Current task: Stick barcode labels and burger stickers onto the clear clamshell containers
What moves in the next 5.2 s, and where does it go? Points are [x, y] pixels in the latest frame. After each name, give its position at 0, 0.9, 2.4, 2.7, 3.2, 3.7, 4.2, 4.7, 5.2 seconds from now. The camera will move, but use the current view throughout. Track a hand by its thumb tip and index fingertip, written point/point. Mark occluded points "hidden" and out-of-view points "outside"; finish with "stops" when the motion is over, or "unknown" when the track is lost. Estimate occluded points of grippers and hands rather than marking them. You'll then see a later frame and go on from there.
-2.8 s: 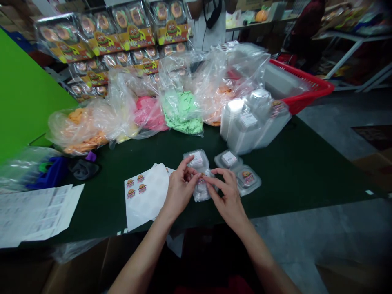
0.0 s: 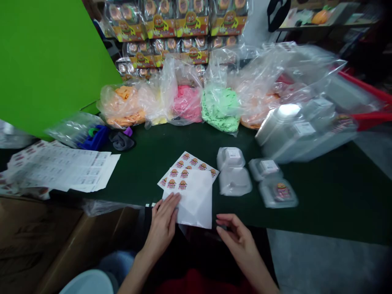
white burger sticker backing sheet: [191, 198] [201, 217] [201, 212] [202, 212] [189, 180] [187, 178] stops
burger sticker: [183, 185] [190, 201] [190, 199] [187, 197] [172, 170] [209, 194] [204, 190] [203, 173] [239, 177]
burger sticker: [171, 185] hidden hidden hidden hidden [174, 163] stops
burger sticker: [184, 174] [197, 189] [195, 185] [193, 184] [189, 160] stops
burger sticker: [174, 173] hidden [186, 182] [185, 182] [180, 157] stops
left hand: [176, 211]/[182, 197] [189, 215]/[190, 207] [187, 207]/[189, 204] [183, 202]/[186, 203] [172, 178]/[173, 176] [201, 211]/[201, 197] [205, 194]/[208, 195] [197, 175]/[193, 174] [238, 172]/[221, 148]
right hand: [222, 228]/[221, 223] [196, 235]/[192, 219] [206, 231]/[198, 216] [203, 228]/[198, 210] [198, 194]/[200, 184] [207, 197]/[211, 201] [236, 195]/[231, 184] [237, 180]/[234, 171] [267, 180]/[260, 175]

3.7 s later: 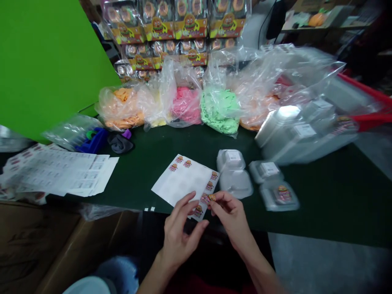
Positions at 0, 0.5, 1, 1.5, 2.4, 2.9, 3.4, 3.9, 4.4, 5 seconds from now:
clear clamshell container: [233, 173] [233, 173] [233, 173] [233, 173] [233, 173] [233, 173] [233, 172] [234, 172] [278, 175] [273, 184]
burger sticker: [209, 198] [204, 194] [204, 177] [240, 180] [239, 181] [238, 179] [238, 182] [243, 182] [291, 189] [285, 193]
left hand: [201, 216]/[201, 201] [205, 199]/[208, 200] [196, 179]/[193, 178] [239, 175]/[221, 151] [237, 177]/[234, 157] [220, 175]/[218, 168] [225, 190]/[226, 175] [219, 189]/[222, 175] [216, 188]/[217, 173] [174, 190]/[175, 177]
right hand: [207, 201]/[211, 206] [237, 199]/[232, 188] [238, 183]/[234, 174] [268, 183]/[261, 178] [243, 184]/[239, 177] [243, 185]/[239, 172] [229, 190]/[237, 168] [229, 188]/[239, 169] [270, 197]/[281, 174] [281, 212]/[280, 199]

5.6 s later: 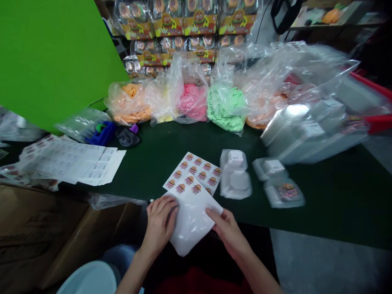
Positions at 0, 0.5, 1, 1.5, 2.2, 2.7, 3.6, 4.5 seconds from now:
white burger sticker backing sheet: [192, 217] [189, 221] [190, 222] [193, 219] [191, 220] [190, 214] [166, 160] [166, 160]
burger sticker: [181, 189] [182, 188] [184, 188] [185, 187] [186, 194] [179, 181] [195, 176] [243, 174]
burger sticker: [196, 189] hidden hidden hidden hidden hidden [173, 140] [173, 140]
left hand: [176, 209]/[180, 204] [191, 196]/[193, 191] [189, 193]/[193, 192] [187, 187]/[187, 188] [192, 193]/[194, 190] [180, 178]/[181, 181] [189, 184]/[189, 176] [241, 169]/[241, 159]
right hand: [207, 209]/[203, 207] [197, 210]/[197, 201] [198, 209]/[198, 198] [202, 204]/[199, 194] [197, 195]/[197, 190] [196, 187]/[196, 180] [194, 179]/[196, 182] [276, 193]/[268, 189]

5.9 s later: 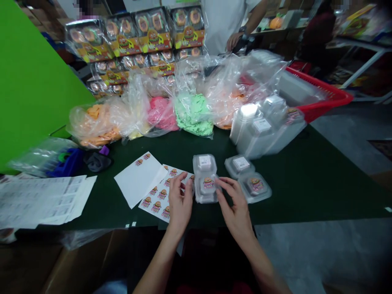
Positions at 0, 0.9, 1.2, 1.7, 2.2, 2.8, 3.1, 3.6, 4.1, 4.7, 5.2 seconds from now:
white burger sticker backing sheet: [140, 179] [140, 179] [140, 179] [141, 179] [164, 222] [173, 248] [167, 271] [164, 266] [165, 262] [164, 211] [159, 198]
clear clamshell container: [206, 177] [219, 172] [246, 176] stops
burger sticker: [208, 183] [226, 184] [256, 185] stops
burger sticker: [146, 156] [146, 156] [146, 156] [148, 159] [159, 198] [173, 209] [174, 211] [176, 212] [171, 209] [156, 191] [157, 195]
burger sticker: [138, 162] [138, 162] [138, 162] [140, 164] [152, 211] [158, 219] hidden hidden hidden hidden [153, 183]
left hand: [191, 180]/[190, 174] [198, 190]/[202, 178] [194, 190]/[196, 178] [145, 195]/[140, 186] [167, 243]/[171, 248] [164, 259]/[164, 237] [162, 224]/[167, 217] [167, 227]/[170, 220] [162, 226]/[164, 220] [139, 191]/[143, 193] [149, 199]/[152, 197]
right hand: [218, 189]/[212, 179] [212, 191]/[221, 168] [248, 191]/[249, 171] [247, 206]/[250, 190] [173, 210]/[172, 203] [162, 222]/[166, 225] [163, 229]/[166, 230] [167, 228]/[170, 237] [165, 226]/[174, 233] [169, 193]/[166, 195] [152, 194]/[154, 196]

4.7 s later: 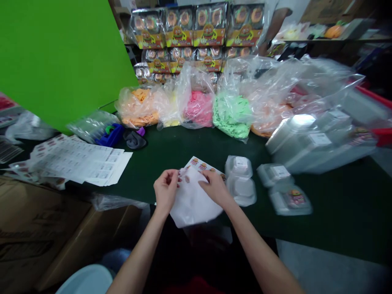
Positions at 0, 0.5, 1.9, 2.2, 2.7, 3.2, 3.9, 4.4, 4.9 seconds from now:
white burger sticker backing sheet: [193, 198] [193, 184] stops
clear clamshell container: [240, 180] [240, 180] [240, 180] [240, 180] [240, 180] [241, 175] [241, 174] [264, 171] [284, 184]
burger sticker: [186, 178] [188, 180] [250, 182] [248, 183] [251, 184] [250, 183] [252, 182] [278, 184] [295, 197]
left hand: [177, 173]/[178, 176] [186, 183]/[188, 182] [251, 175]/[241, 157] [251, 177]/[242, 159] [245, 178]/[246, 163] [231, 183]/[232, 175] [232, 185]/[232, 174] [240, 191]/[240, 175] [213, 185]/[210, 171]
right hand: [201, 183]/[198, 184] [191, 179]/[190, 181] [283, 201]/[275, 196] [279, 198]/[272, 194] [256, 192]/[248, 183] [244, 189]/[249, 173] [237, 189]/[247, 171] [262, 190]/[273, 171] [286, 202]/[287, 180]

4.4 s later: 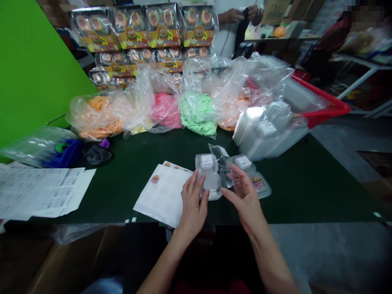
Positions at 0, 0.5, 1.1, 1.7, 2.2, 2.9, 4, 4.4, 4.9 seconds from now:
white burger sticker backing sheet: [162, 194] [162, 194] [177, 217] [179, 244] [181, 242] [178, 237] [134, 176] stops
clear clamshell container: [225, 167] [247, 175] [247, 179] stops
burger sticker: [235, 178] [255, 185] stops
burger sticker: [155, 179] [155, 179] [163, 196] [179, 215] [177, 215] [171, 212] [143, 190] [169, 197] [178, 198]
left hand: [206, 191]/[205, 175] [181, 191]/[177, 177] [158, 222]/[159, 205] [171, 230]/[171, 215] [170, 230]/[176, 217] [169, 224]/[169, 216] [130, 197]/[133, 195] [161, 211]/[163, 207] [169, 200]/[173, 201]
right hand: [222, 188]/[231, 166] [249, 191]/[248, 171] [190, 244]/[187, 234] [178, 249]/[182, 231] [174, 234]/[180, 221] [178, 219]/[182, 215] [158, 171]/[166, 158] [158, 200]/[161, 200] [181, 204]/[175, 199]

